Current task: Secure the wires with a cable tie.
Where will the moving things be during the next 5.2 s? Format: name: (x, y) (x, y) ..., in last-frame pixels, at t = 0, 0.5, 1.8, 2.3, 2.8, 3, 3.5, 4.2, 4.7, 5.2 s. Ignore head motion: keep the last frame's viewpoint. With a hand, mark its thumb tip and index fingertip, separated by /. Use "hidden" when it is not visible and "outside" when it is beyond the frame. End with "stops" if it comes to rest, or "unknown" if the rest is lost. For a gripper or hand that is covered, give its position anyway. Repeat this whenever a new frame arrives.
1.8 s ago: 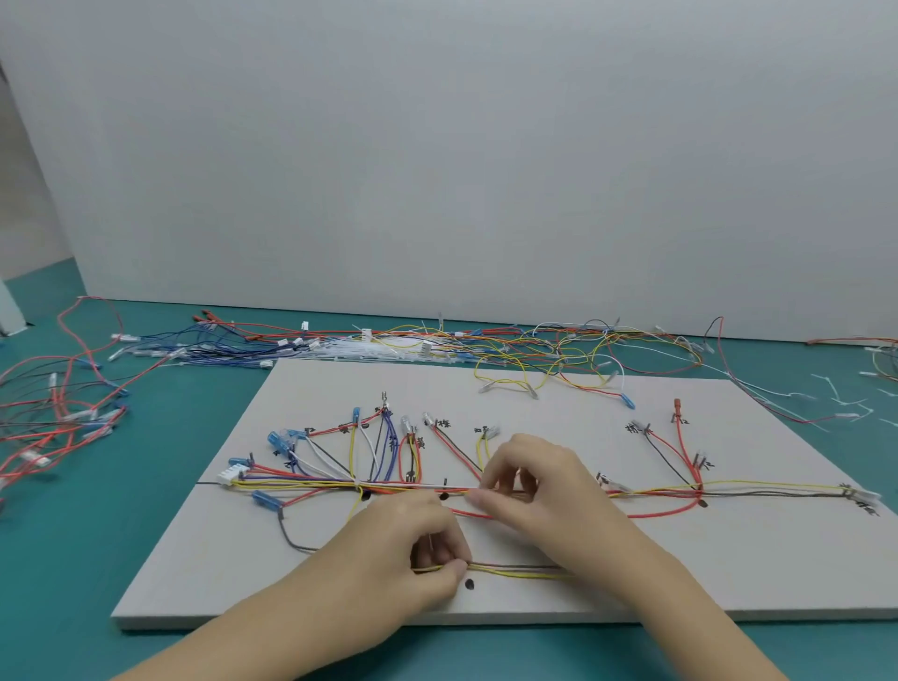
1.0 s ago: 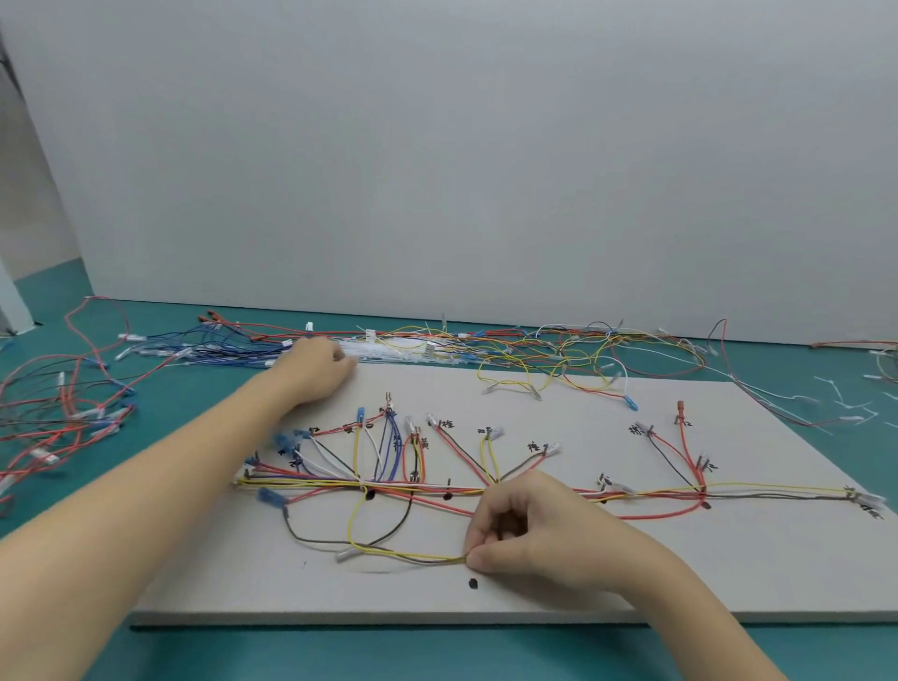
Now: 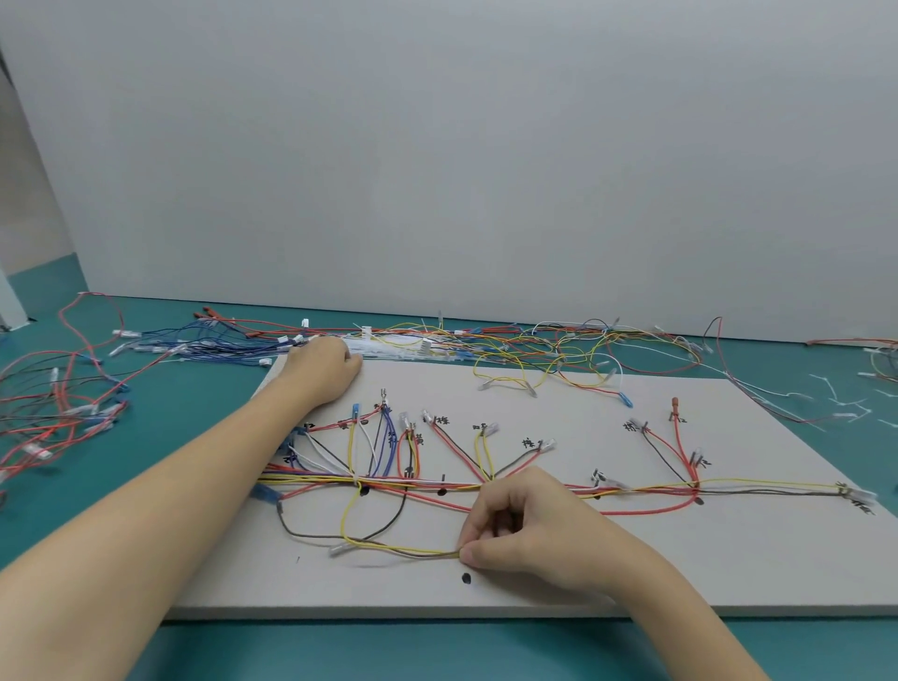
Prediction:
white cable tie: hidden (352, 327) (448, 488) (456, 484) (457, 483) (470, 467) (509, 481) (465, 560) (460, 575) (464, 547)
left hand: (351, 352)/(337, 376) (342, 320)/(345, 315) (433, 480)/(450, 481) (415, 468)/(423, 473) (422, 472)/(426, 474) (431, 477)/(431, 477) (450, 551)/(473, 548) (457, 541)/(459, 552) (441, 565)/(478, 562) (478, 567)/(476, 579)
right hand: (460, 552)/(462, 555) (462, 552)/(462, 556) (451, 553)/(453, 549) (486, 461)/(480, 480) (485, 465)/(475, 454) (492, 454)/(492, 436) (543, 441)/(540, 439) (472, 495)/(465, 490) (461, 504)/(452, 499) (462, 505)/(459, 492)

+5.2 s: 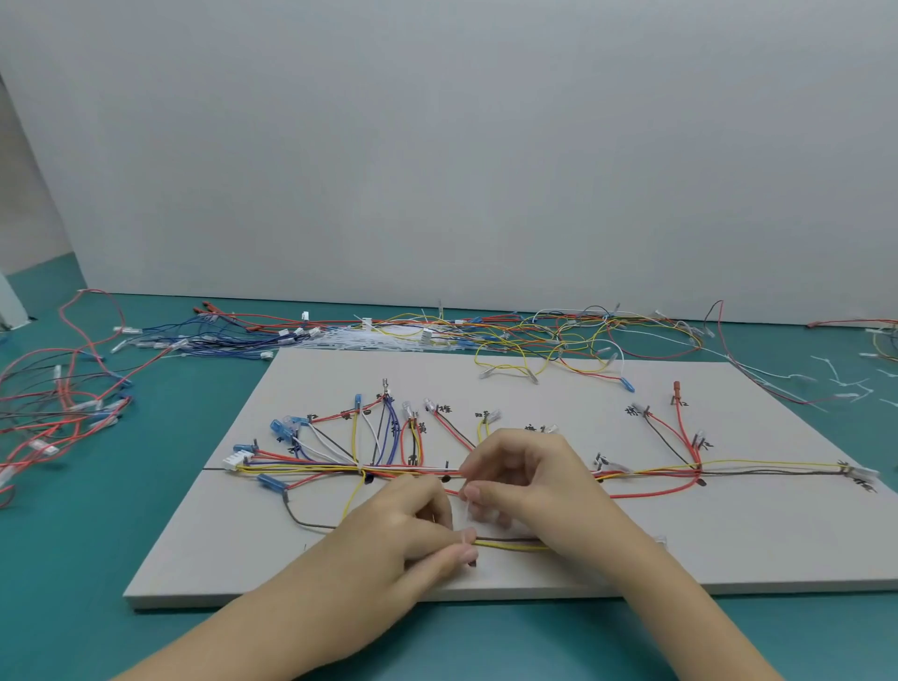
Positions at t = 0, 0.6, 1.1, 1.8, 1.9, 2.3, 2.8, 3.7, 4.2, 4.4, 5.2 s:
left hand: (483, 549)/(482, 562) (486, 546)/(480, 551) (480, 523)/(468, 547) (479, 521)/(472, 535) (479, 519)/(469, 539) (480, 520)/(478, 533) (478, 520)/(476, 535) (482, 525)/(493, 541) (481, 528)/(488, 550) (481, 528)/(483, 540) (472, 526)/(470, 542)
right hand: (466, 490)/(463, 477) (462, 498)/(459, 481) (466, 503)/(457, 482) (463, 505)/(456, 488) (458, 510)/(454, 489) (464, 506)/(457, 489) (462, 510)/(457, 495) (463, 519)/(460, 501) (457, 505)/(456, 486) (460, 510)/(457, 488) (462, 525)/(474, 505)

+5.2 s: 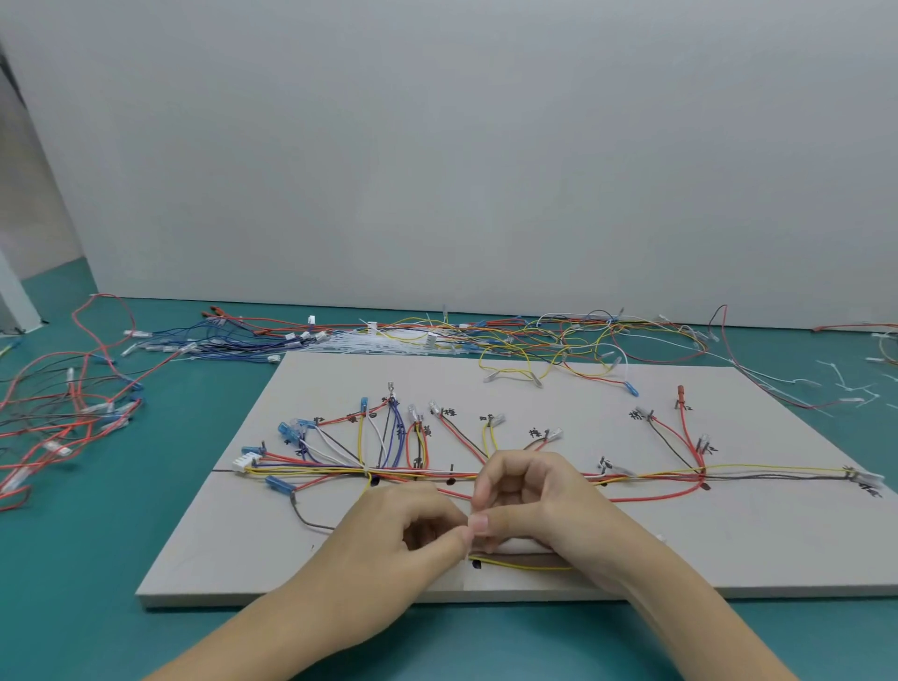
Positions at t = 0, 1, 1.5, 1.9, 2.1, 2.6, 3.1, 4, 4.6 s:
white cable tie: (473, 536) (470, 543) (481, 526) (469, 531) (475, 526) (483, 529) (487, 532) (484, 498) (484, 498)
left hand: (477, 529)/(475, 545) (486, 518)/(483, 531) (485, 547)/(479, 560) (472, 547)/(459, 556) (483, 541)/(477, 543) (491, 559)/(475, 562) (491, 563)/(468, 567) (360, 345)/(351, 363) (360, 332)/(355, 323)
right hand: (467, 528)/(479, 508) (468, 510)/(480, 494) (477, 495)/(490, 471) (455, 509)/(465, 506) (464, 498)/(471, 507) (467, 491)/(483, 506) (468, 498)/(488, 513) (516, 433)/(493, 451) (507, 441)/(494, 456)

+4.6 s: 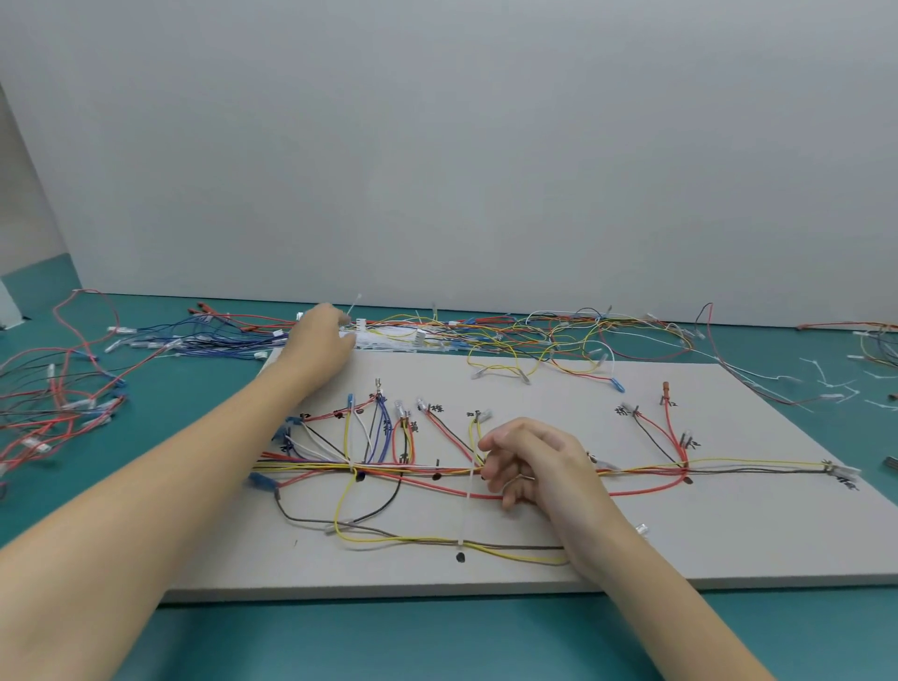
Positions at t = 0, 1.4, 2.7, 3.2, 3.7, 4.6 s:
white cable tie: (352, 306) (438, 392) (416, 462) (419, 447) stops
left hand: (348, 328)/(344, 319) (423, 393)/(426, 394) (399, 447)/(397, 446) (397, 436)/(395, 445) (391, 443)/(397, 442) (380, 433)/(374, 447)
right hand: (492, 436)/(479, 450) (466, 388)/(463, 416) (483, 426)/(475, 448) (482, 421)/(476, 448) (477, 427)/(493, 455) (459, 436)/(458, 445)

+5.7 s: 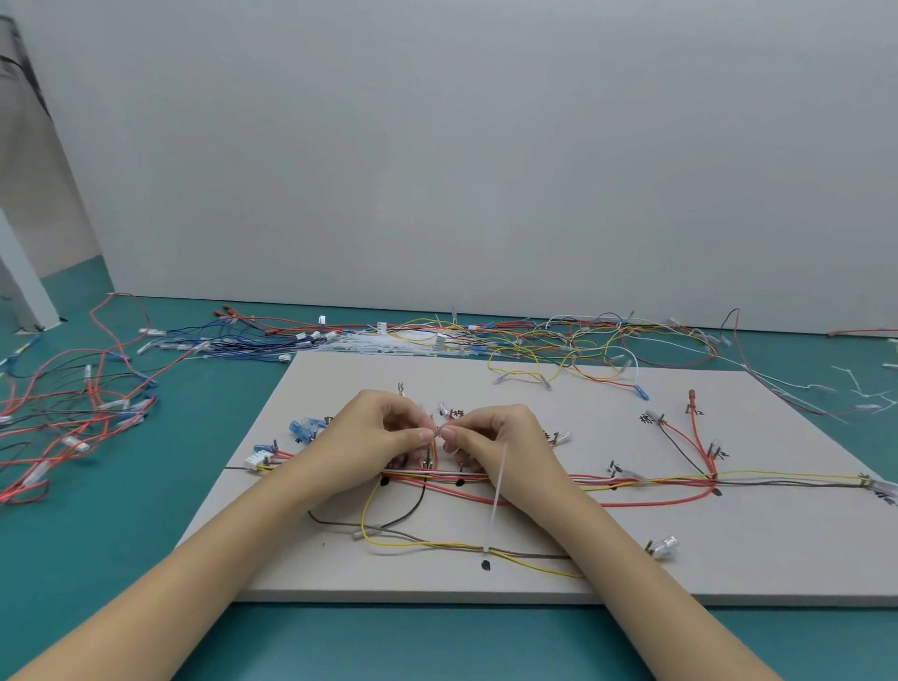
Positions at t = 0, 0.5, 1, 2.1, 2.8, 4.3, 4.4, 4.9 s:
left hand: (429, 431)/(438, 437) (432, 432)/(435, 423) (431, 436)/(424, 430) (430, 434)/(410, 431) (433, 434)/(411, 432) (435, 433)/(442, 431) stops

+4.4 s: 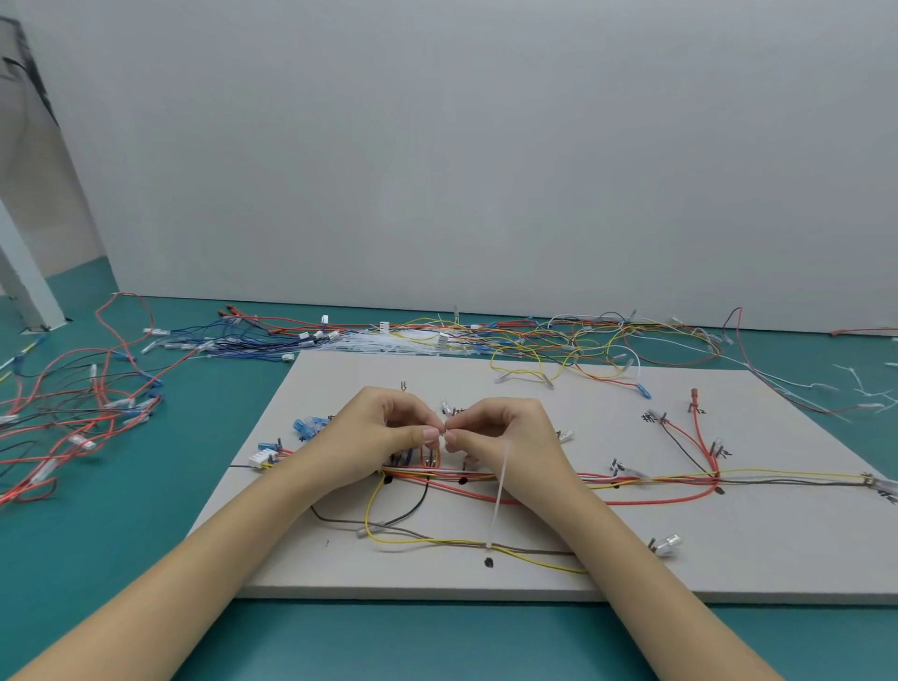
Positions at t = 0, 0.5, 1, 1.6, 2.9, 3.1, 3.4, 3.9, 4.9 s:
white cable tie: (442, 441) (443, 442) (444, 443) (444, 441) (449, 434) (449, 434) (453, 435) (455, 430) (455, 425)
left hand: (438, 431)/(445, 429) (440, 431)/(447, 432) (446, 432)/(453, 431) (441, 442)/(442, 431) (444, 438)/(445, 442) (442, 438)/(443, 443) (435, 444)/(438, 446) (442, 435)/(434, 444) (434, 428)/(426, 418)
right hand: (446, 439)/(443, 427) (443, 439)/(444, 432) (444, 439)/(449, 431) (445, 441)/(446, 430) (453, 429)/(455, 413) (454, 427)/(454, 411) (468, 417)/(467, 406) (467, 415)/(464, 406) (469, 413)/(485, 398)

